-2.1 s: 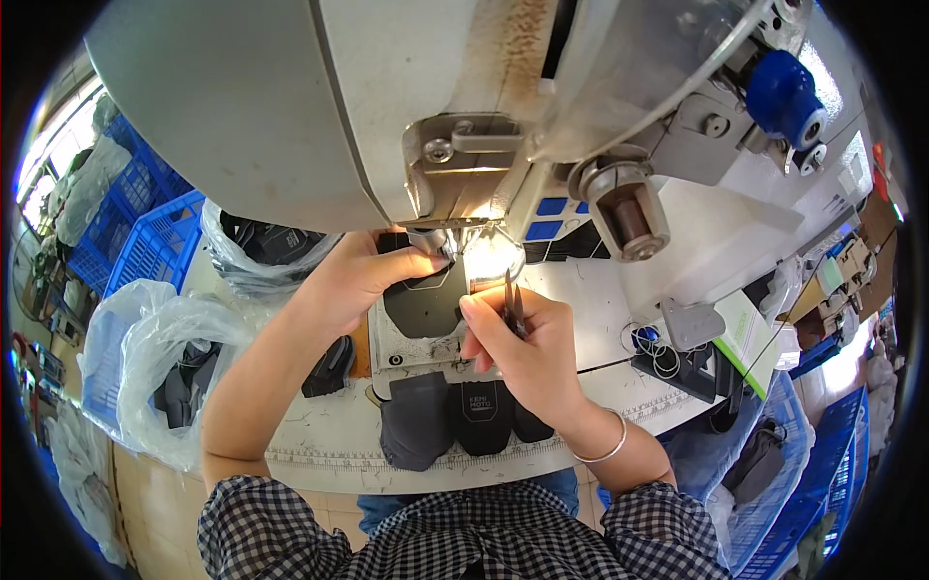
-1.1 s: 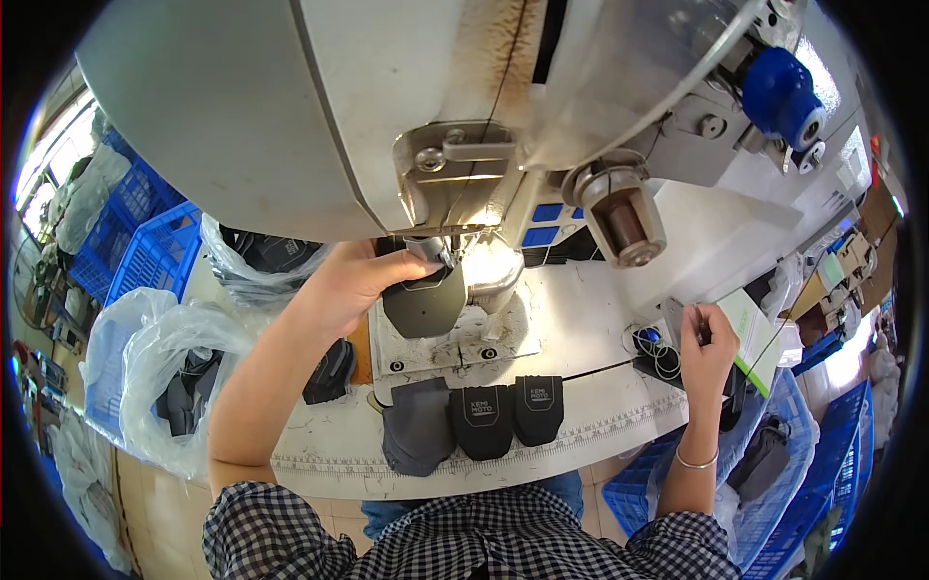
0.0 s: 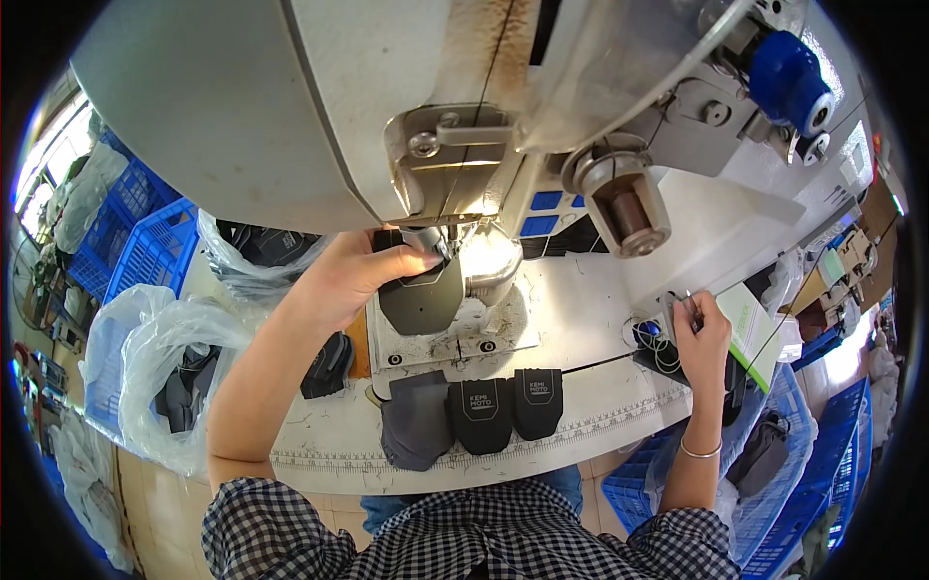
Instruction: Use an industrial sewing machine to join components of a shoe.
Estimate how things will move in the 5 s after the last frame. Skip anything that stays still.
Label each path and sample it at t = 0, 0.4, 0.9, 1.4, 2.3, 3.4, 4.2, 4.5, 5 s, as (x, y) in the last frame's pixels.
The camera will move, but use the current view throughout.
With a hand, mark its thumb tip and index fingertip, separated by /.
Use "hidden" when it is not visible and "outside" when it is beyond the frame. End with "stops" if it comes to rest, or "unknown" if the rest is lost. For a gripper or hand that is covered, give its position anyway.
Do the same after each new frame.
metal thread snips: (692, 315) (690, 314) (679, 341) (617, 363) (491, 364) (551, 345) (546, 349) (548, 349) (542, 355)
black logo shoe tongue with lining: (421, 291) (421, 295) (421, 293) (420, 284) (420, 275) (412, 264) (407, 254) (395, 262) (401, 273)
left hand: (426, 259)/(433, 240) (421, 264)/(429, 243) (425, 263)/(433, 240) (412, 254)/(410, 237) (438, 283)/(444, 272) (437, 268)/(431, 270) (422, 251)/(428, 232) (428, 258)/(433, 258) (432, 289)/(426, 282)
right hand: (681, 308)/(693, 316) (681, 307)/(692, 315) (658, 328)/(672, 333) (587, 345)/(602, 348) (509, 321)/(484, 287) (551, 314)/(548, 299) (546, 324)/(539, 306) (547, 324)/(539, 307) (542, 330)/(534, 312)

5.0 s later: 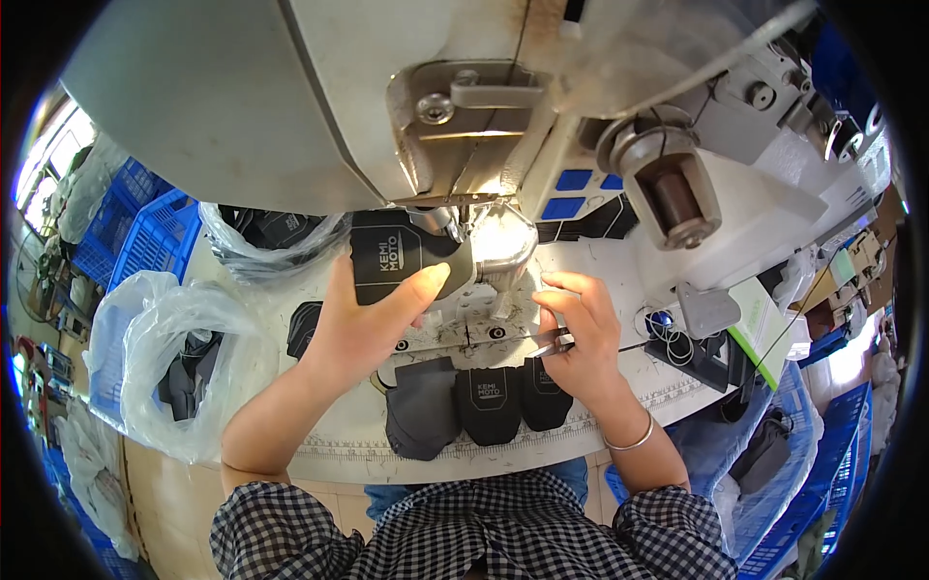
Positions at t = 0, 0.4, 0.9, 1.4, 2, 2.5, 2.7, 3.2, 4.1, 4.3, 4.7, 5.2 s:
metal thread snips: (553, 344) (552, 342) (554, 343) (559, 358) (496, 315) (501, 352) (500, 353) (497, 358) (496, 359) (496, 360) (496, 359) (508, 353)
black logo shoe tongue with lining: (408, 257) (404, 245) (401, 242) (401, 262) (425, 276) (412, 261) (409, 259) (411, 265) (424, 272) (423, 273) (418, 258) (422, 261)
left hand: (441, 274)/(434, 266) (433, 257)/(431, 246) (444, 245)/(438, 243) (402, 265)/(411, 275) (445, 259)/(444, 253) (421, 237)/(434, 225) (420, 230)/(432, 222) (426, 234)/(436, 229) (449, 275)/(444, 254) (444, 274)/(443, 258) (435, 254)/(438, 226) (444, 258)/(438, 246)
right hand: (553, 317)/(547, 299) (553, 321)/(545, 300) (550, 321)/(544, 302) (529, 334)/(527, 311) (459, 310)/(452, 319) (471, 346)/(459, 340) (470, 360)/(463, 343) (469, 353)/(457, 346) (468, 368)/(463, 350) (466, 370)/(462, 352) (467, 353)/(456, 349) (467, 362)/(462, 347)

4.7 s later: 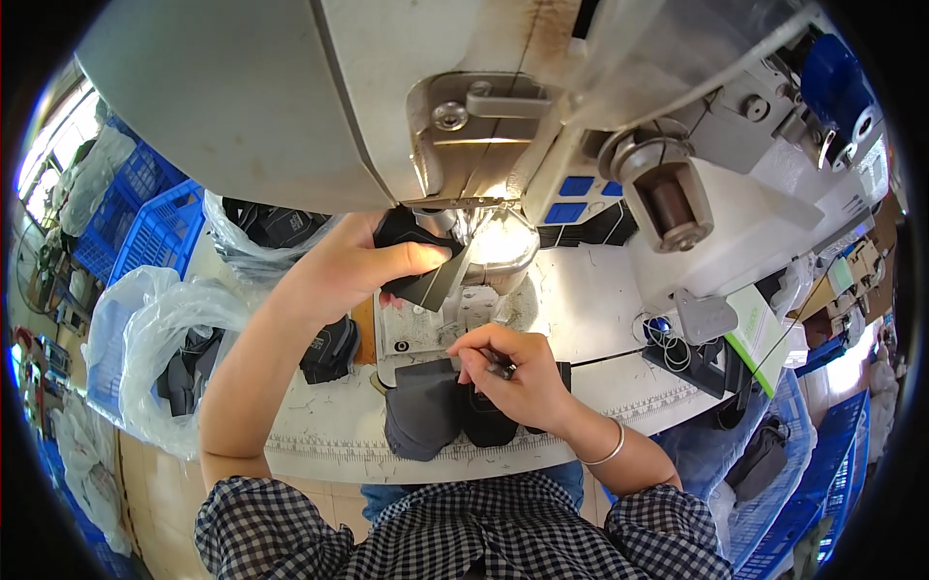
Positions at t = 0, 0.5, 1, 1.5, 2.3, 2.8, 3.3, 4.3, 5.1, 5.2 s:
metal thread snips: (496, 362) (509, 357) (535, 296) (548, 327) (617, 368) (736, 363) (715, 339) (719, 338) (679, 374) (678, 374)
black logo shoe tongue with lining: (422, 261) (427, 264) (430, 264) (433, 267) (430, 238) (429, 234) (425, 236) (424, 236) (426, 233) (422, 229)
left hand: (440, 257)/(442, 230) (449, 262)/(442, 250) (453, 283)/(449, 264) (457, 289)/(437, 306) (443, 238)/(435, 242) (439, 238)/(436, 243) (435, 234)/(437, 233) (436, 243)/(439, 247) (427, 221)/(433, 233) (427, 220)/(432, 231)
right hand: (468, 356)/(457, 352) (468, 364)/(463, 350) (488, 291)/(476, 303) (513, 324)/(498, 328) (582, 356)/(570, 355) (729, 337)/(723, 333) (701, 324)/(707, 331) (704, 320)/(713, 332) (662, 351)/(670, 358) (659, 353)/(668, 360)

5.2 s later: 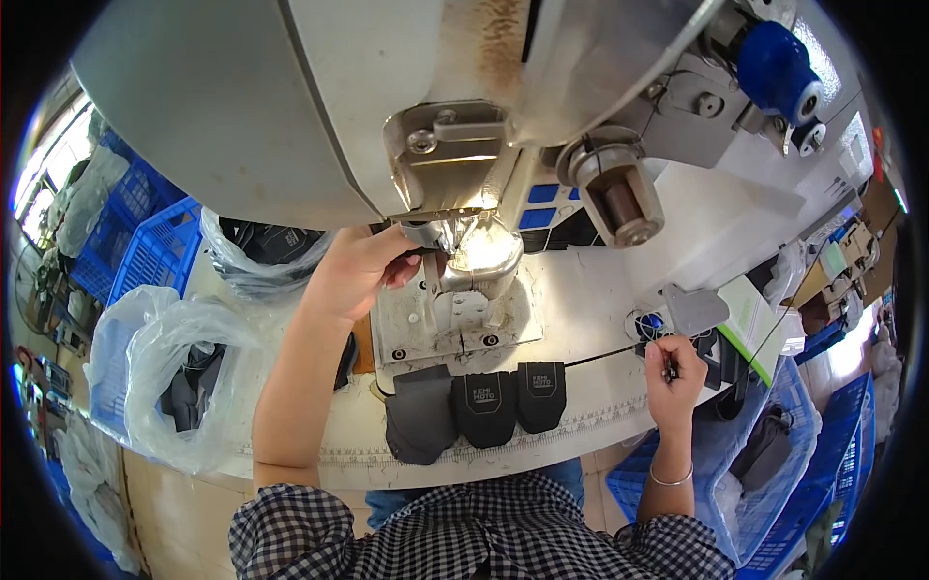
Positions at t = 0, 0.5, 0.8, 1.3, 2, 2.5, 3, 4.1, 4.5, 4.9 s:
metal thread snips: (669, 368) (572, 362) (518, 371) (532, 355) (506, 418) (524, 396) (559, 383) (566, 402) (572, 406) (568, 416)
black logo shoe tongue with lining: (411, 241) (361, 301) (384, 377) (378, 374) (291, 327) stops
black logo shoe tongue panel: (483, 409) (483, 409) (483, 409) (483, 409) (483, 409) (481, 409) (486, 407) (466, 408) stops
gray fabric tongue lining: (421, 415) (421, 415) (421, 415) (421, 415) (424, 420) (423, 420) (421, 411) (432, 433) stops
left hand: (415, 232)/(421, 242) (363, 298)/(359, 307) (396, 397)/(389, 407) (379, 380)/(379, 384) (426, 411)/(419, 379) (420, 397)/(418, 387) (424, 375)/(423, 363) (457, 403)/(440, 397) (460, 402)/(448, 396) (458, 404)/(431, 405)
right hand: (649, 349)/(659, 355) (554, 370)/(562, 338) (487, 389)/(491, 350) (488, 362)/(497, 335) (504, 422)/(509, 391) (497, 396)/(491, 368) (501, 407)/(506, 387) (501, 409)/(511, 402) (498, 422)/(516, 418) (494, 422)/(515, 422)

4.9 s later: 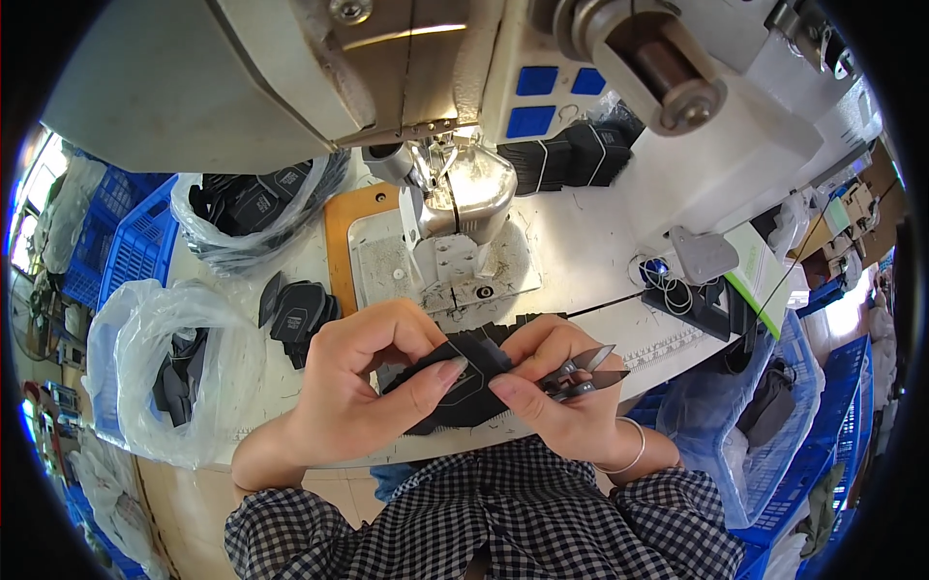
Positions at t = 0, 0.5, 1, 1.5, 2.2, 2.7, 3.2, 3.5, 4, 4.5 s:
metal thread snips: (579, 377) (583, 381) (533, 311) (511, 233) (506, 236) (509, 234) (508, 233) (506, 234) (648, 285) (705, 248)
black logo shoe tongue panel: (457, 380) (457, 384) (442, 327) (409, 256) (406, 248) (406, 249) (405, 248) (401, 245) (402, 234) (400, 231)
gray fabric tongue lining: (424, 405) (428, 404) (429, 339) (404, 268) (404, 260) (403, 261) (402, 260) (399, 257) (402, 244) (400, 240)
left hand: (451, 370)/(419, 374) (473, 362)/(470, 351) (444, 299)/(440, 301) (419, 212)/(425, 208) (413, 197)/(419, 194) (416, 206)/(421, 205) (416, 203)/(417, 202) (413, 204)/(421, 200) (398, 191)/(414, 173) (398, 190)/(413, 168)
right hand: (495, 388)/(519, 386) (491, 393)/(522, 391) (476, 322)/(488, 335) (460, 242)/(456, 275) (454, 240)/(450, 269) (455, 238)/(452, 272) (454, 236)/(448, 267) (454, 236)/(448, 267) (609, 276)/(592, 291) (692, 237)/(707, 256)

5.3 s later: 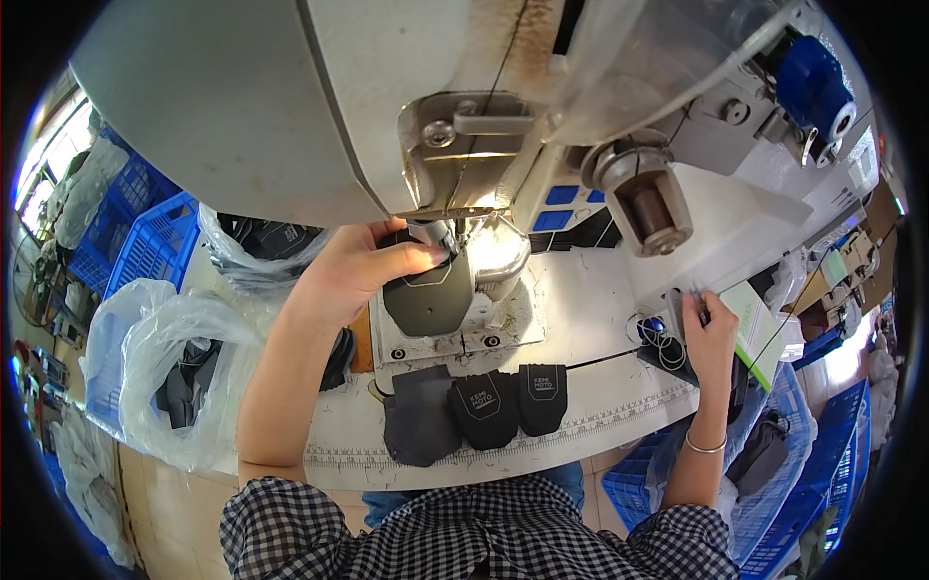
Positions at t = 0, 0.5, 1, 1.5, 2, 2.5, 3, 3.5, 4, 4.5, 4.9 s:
metal thread snips: (701, 309) (666, 344) (634, 357) (547, 367) (512, 370) (541, 358) (542, 356) (533, 360) stops
black logo shoe tongue panel: (428, 291) (427, 286) (426, 279) (425, 268) (425, 269) (421, 256) (416, 258) (413, 255) (414, 250) (409, 248) (397, 252)
gray fabric tongue lining: (428, 300) (427, 295) (426, 288) (425, 276) (425, 278) (424, 265) (421, 266) (417, 263) (418, 258) (414, 257) (403, 260)
left hand: (427, 255)/(436, 243) (429, 251)/(437, 234) (416, 252)/(420, 236) (436, 271)/(438, 248) (438, 275)/(442, 267) (428, 251)/(436, 243) (433, 256)/(435, 254) (438, 265)/(439, 262) (431, 250)/(434, 228) (430, 249)/(433, 231) (436, 255)/(437, 246)
right hand: (689, 299)/(702, 319) (646, 324)/(661, 345) (609, 338)/(610, 356) (523, 320)/(520, 297) (520, 334)/(499, 294) (546, 331)/(539, 298) (545, 337)/(533, 302) (540, 340)/(527, 310) (539, 333)/(527, 310) stops

